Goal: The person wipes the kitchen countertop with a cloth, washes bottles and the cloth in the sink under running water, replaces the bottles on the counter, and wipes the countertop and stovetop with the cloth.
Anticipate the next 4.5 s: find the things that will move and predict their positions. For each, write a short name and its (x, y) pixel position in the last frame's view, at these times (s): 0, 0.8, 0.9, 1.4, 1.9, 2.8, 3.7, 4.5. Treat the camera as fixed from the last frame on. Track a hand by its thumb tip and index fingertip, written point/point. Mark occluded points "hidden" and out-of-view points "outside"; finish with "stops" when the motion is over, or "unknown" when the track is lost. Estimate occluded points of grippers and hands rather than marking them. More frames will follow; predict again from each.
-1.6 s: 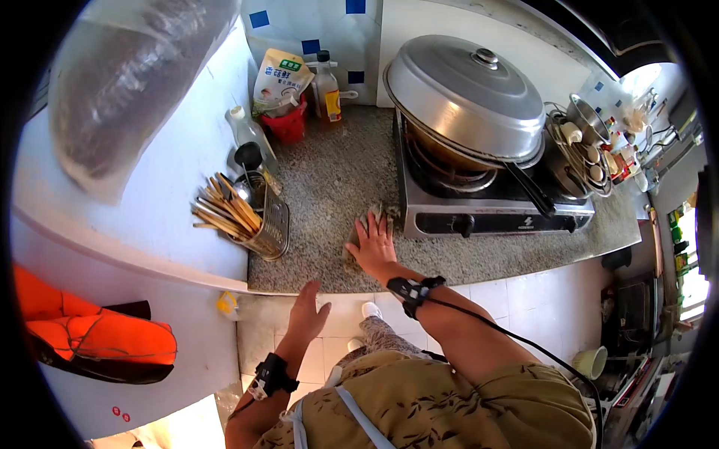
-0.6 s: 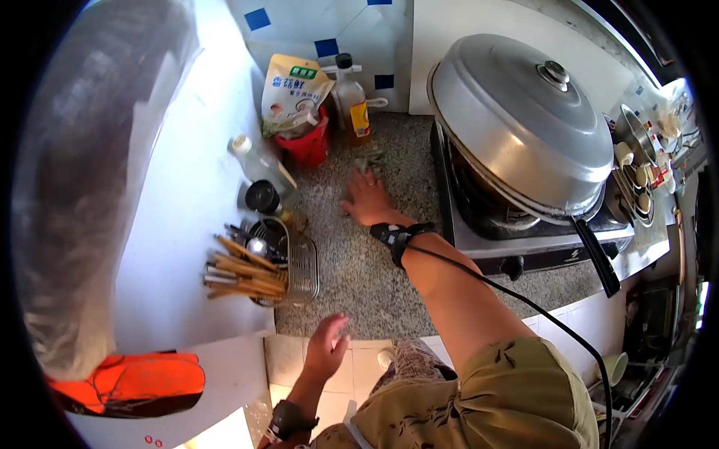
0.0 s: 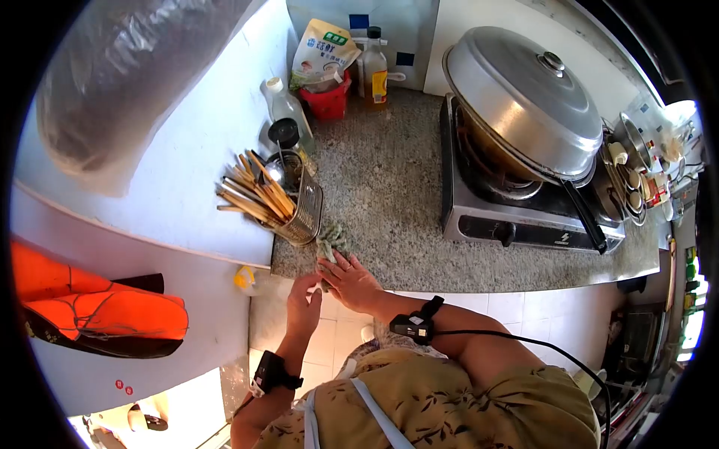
gray-green cleaning cloth: (331, 242) (356, 119) (378, 116) (422, 92) (421, 141) (300, 259) (453, 263) (599, 263)
left hand: (317, 291)/(318, 278) (329, 253)/(329, 242) (326, 250)/(327, 240) (332, 251)/(334, 244) (319, 296)/(324, 288) (277, 350)/(279, 340) (369, 336)/(374, 328) (511, 301)/(511, 296)
right hand: (330, 291)/(321, 268) (346, 135)/(347, 122) (362, 132)/(366, 120) (404, 96)/(420, 87) (397, 151)/(418, 140) (292, 290)/(287, 270) (453, 295)/(447, 277) (595, 273)/(599, 259)

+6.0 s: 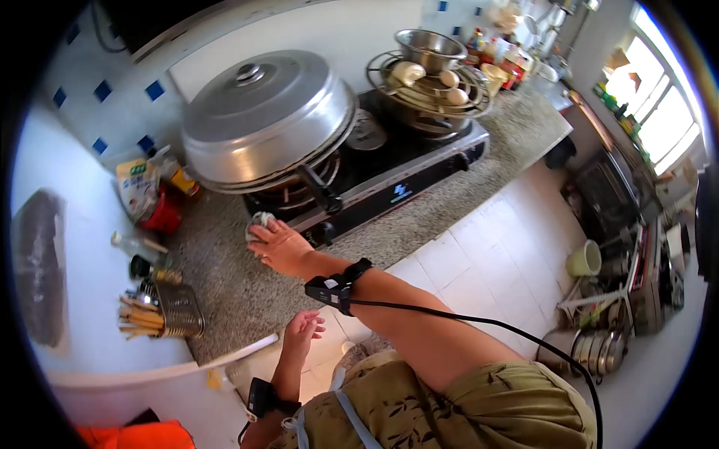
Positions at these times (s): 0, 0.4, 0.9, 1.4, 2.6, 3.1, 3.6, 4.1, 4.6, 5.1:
gray-green cleaning cloth: (259, 226) (335, 187) (469, 133) (492, 129) hidden hidden hidden (418, 147) (374, 117) (355, 101)
left hand: (316, 321)/(319, 314) (325, 300)/(327, 295) (409, 208)/(410, 205) (391, 173)/(382, 146) (426, 211)/(399, 178) (411, 196)/(401, 174) unknown
right hand: (264, 257)/(252, 242) (340, 213)/(327, 203) (469, 149)/(464, 136) (493, 144)/(490, 133) (501, 128)/(500, 118) (496, 119)/(491, 109) unknown

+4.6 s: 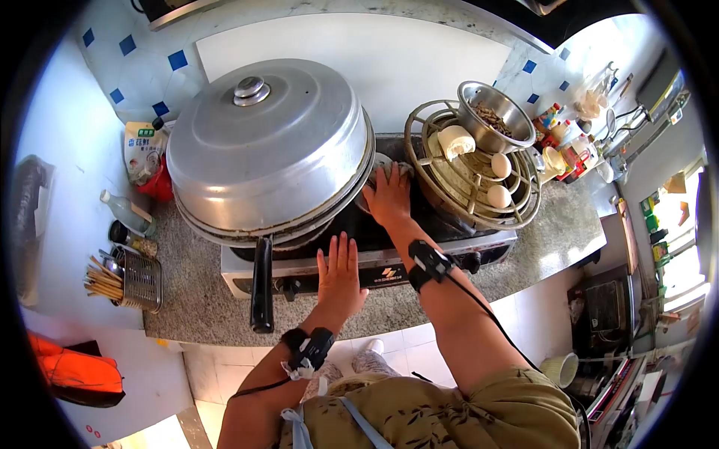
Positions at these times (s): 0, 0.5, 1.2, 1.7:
gray-green cleaning cloth: (390, 174) (378, 145) (410, 233) (368, 217)
left hand: (366, 290)/(352, 241) (368, 284)/(355, 233) (369, 286)/(355, 238) (355, 321)/(339, 285)
right hand: (366, 187)/(381, 167) (354, 161)/(356, 146) (407, 253)/(399, 238) (352, 253)/(351, 237)

